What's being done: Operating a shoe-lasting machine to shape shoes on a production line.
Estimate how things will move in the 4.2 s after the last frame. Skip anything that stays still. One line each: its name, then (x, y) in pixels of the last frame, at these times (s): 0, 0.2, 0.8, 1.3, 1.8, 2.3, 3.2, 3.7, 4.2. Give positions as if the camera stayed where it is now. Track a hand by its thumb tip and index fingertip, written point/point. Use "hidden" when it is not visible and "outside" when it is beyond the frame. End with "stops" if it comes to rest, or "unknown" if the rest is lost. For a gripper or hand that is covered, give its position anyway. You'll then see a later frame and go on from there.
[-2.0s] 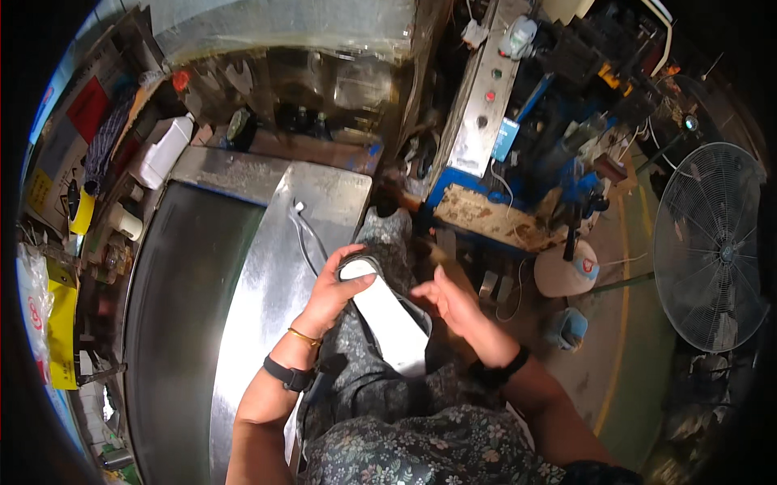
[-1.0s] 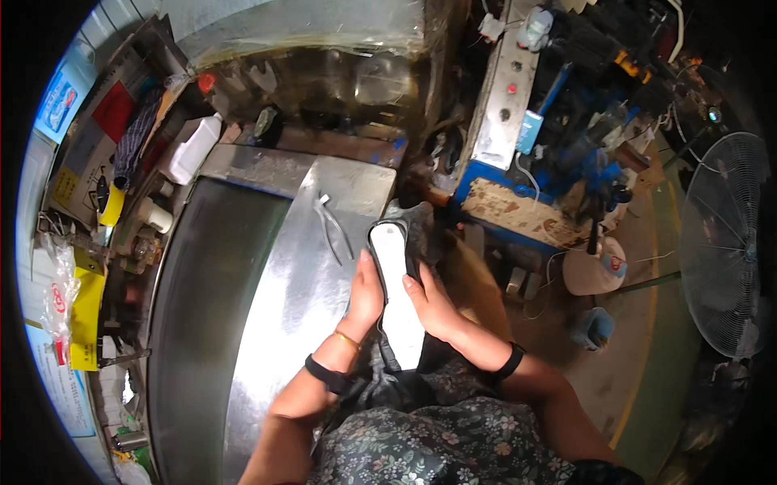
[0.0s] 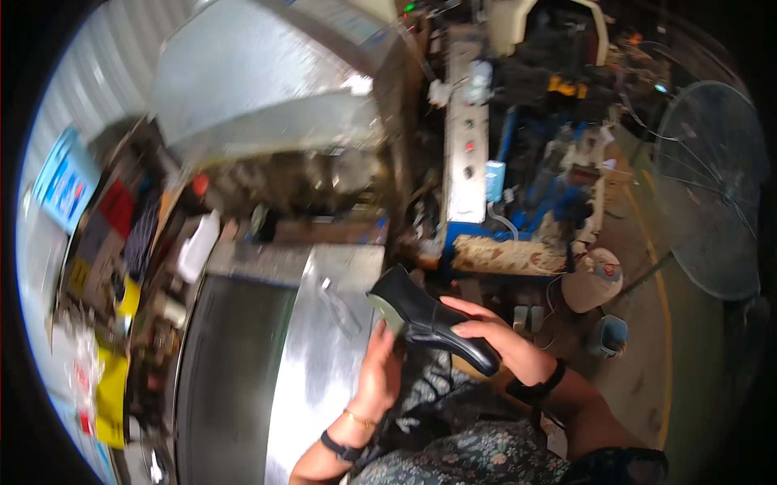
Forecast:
black leather shoe on a last with white insole: (431, 320) (525, 215) (583, 133) (583, 120) (576, 104) (582, 108) (582, 108) (578, 98) (580, 101)
left hand: (384, 333)/(395, 321) (421, 378)/(420, 360) (424, 389)/(418, 368) (421, 386)/(416, 366) (422, 392)/(413, 367) (425, 388)/(420, 366) (420, 384)/(417, 368) (423, 379)/(416, 365) (431, 385)/(421, 366)
right hand: (458, 331)/(442, 302) (544, 254)/(545, 214) (570, 159)/(576, 131) (564, 152)/(571, 123) (559, 131)/(563, 106) (478, 296)/(476, 294) (524, 141)/(525, 141) (566, 114)/(580, 92) (566, 117)/(581, 97)

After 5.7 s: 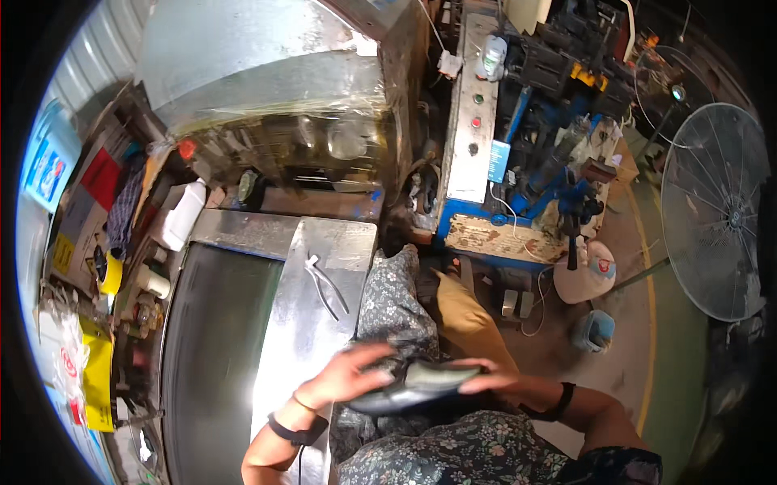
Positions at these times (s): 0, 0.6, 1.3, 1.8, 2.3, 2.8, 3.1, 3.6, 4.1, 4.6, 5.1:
black leather shoe on a last with white insole: (415, 386) (349, 169) hidden hidden hidden hidden hidden hidden hidden hidden hidden
left hand: (387, 379)/(389, 351) (343, 321)/(330, 298) (330, 320)/(322, 296) (321, 315)/(315, 292) unknown
right hand: (460, 390)/(441, 369) (329, 212)/(334, 204) (560, 231)/(580, 222) (551, 237)/(567, 231) (554, 239)/(567, 232) (554, 242)/(568, 234) (552, 237)/(570, 234) (555, 241)/(569, 236) (555, 238)/(571, 235) (556, 239)/(573, 231) (563, 246)/(573, 236)

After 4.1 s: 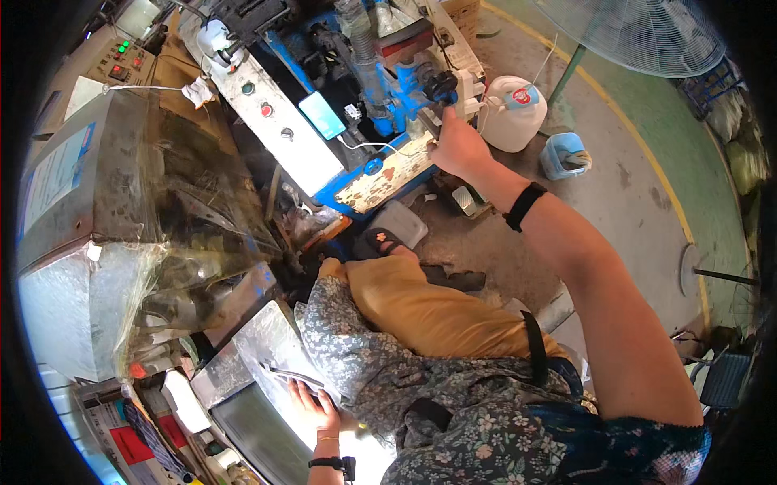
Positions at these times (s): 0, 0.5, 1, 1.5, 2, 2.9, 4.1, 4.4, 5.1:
black leather shoe on a last with white insole: hidden hidden hidden hidden outside outside (351, 439) (366, 425) (359, 407)
left hand: (320, 393)/(298, 381) (323, 392)/(300, 381) (329, 398)/(301, 387) outside outside outside (280, 408)/(292, 379) (286, 416)/(290, 376) (327, 396)/(292, 381)
right hand: (433, 143)/(450, 122) (436, 143)/(449, 117) (455, 134)/(457, 113) (446, 111)/(449, 84) (432, 121)/(443, 95) (434, 139)/(448, 117) (352, 444)/(330, 428) (356, 424)/(334, 416) (316, 405)/(309, 395)

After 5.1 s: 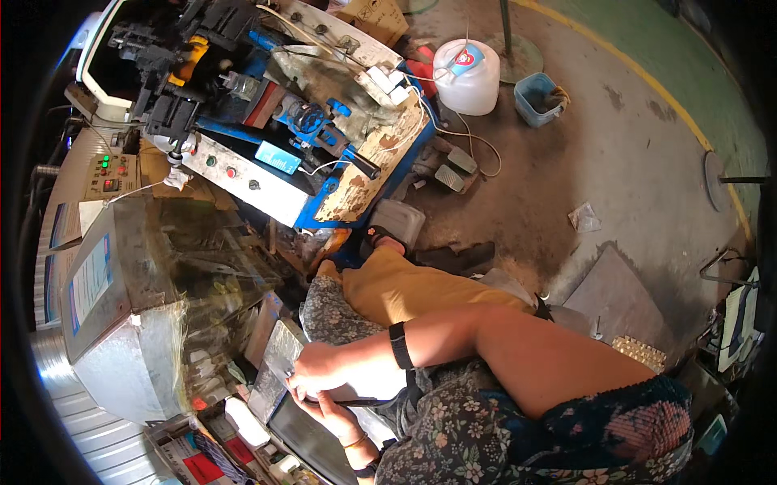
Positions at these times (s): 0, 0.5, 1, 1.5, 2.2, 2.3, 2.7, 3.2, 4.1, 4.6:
black leather shoe on a last with white insole: (346, 395) (359, 387) (365, 369) (361, 379) (351, 381) (339, 380) (335, 365) (314, 350) (217, 83) (210, 70)
left hand: (314, 387)/(292, 380) (313, 386)/(302, 372) (323, 364)/(315, 357) (324, 378)/(337, 379) (327, 395)/(335, 378) (319, 390)/(325, 372) (322, 384)/(332, 365) (320, 382)/(311, 361) (374, 368)/(368, 361) outside
right hand: (306, 396)/(303, 389) (334, 363)/(347, 362) (349, 361)/(349, 339) (347, 380)/(347, 346) (335, 380)/(326, 353) (319, 376)/(317, 356) (363, 391)/(330, 344) (338, 368)/(312, 329) (238, 117)/(217, 86) (221, 90)/(208, 68)

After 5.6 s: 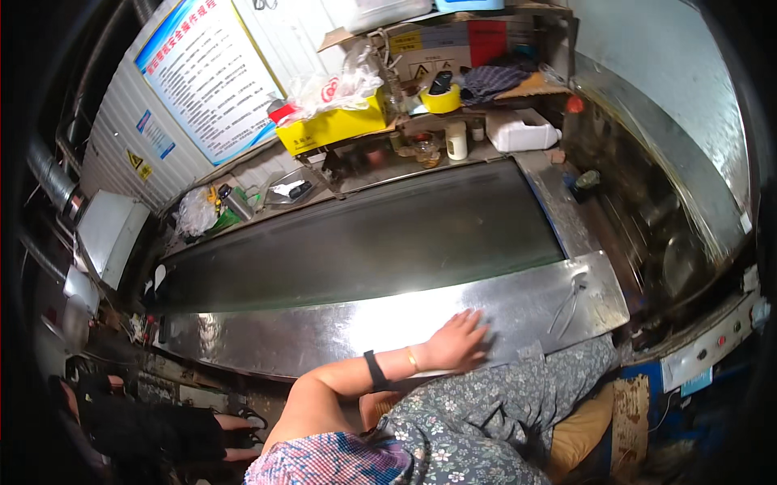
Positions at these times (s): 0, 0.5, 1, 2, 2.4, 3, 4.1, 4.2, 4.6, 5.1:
black leather shoe on a last with white insole: hidden hidden hidden hidden hidden (519, 419) (601, 199) stops

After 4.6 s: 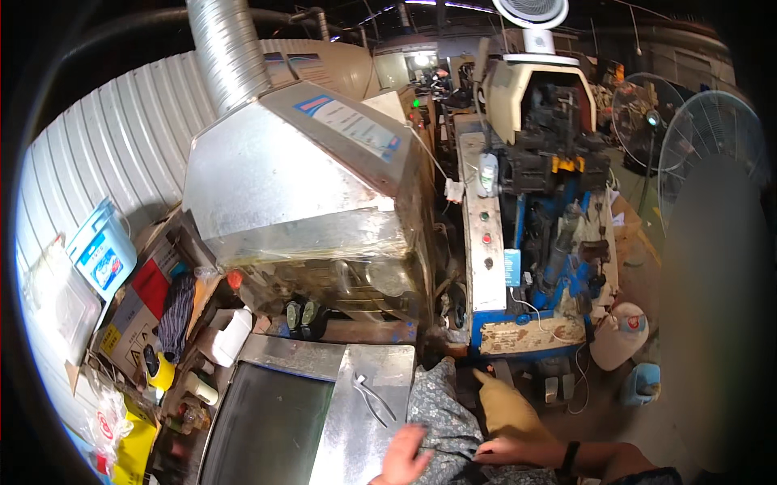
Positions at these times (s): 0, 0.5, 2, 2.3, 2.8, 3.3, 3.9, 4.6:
black leather shoe on a last with white insole: hidden hidden hidden hidden hidden hidden outside (464, 454)
left hand: (427, 451)/(421, 435) (459, 461)/(455, 450) unknown
right hand: (472, 460)/(472, 458) (464, 460)/(461, 460) (481, 447)/(483, 448) (481, 448)/(483, 449) (478, 447)/(477, 448) (480, 448)/(482, 450) (479, 438)/(478, 441) (422, 417)/(421, 401)

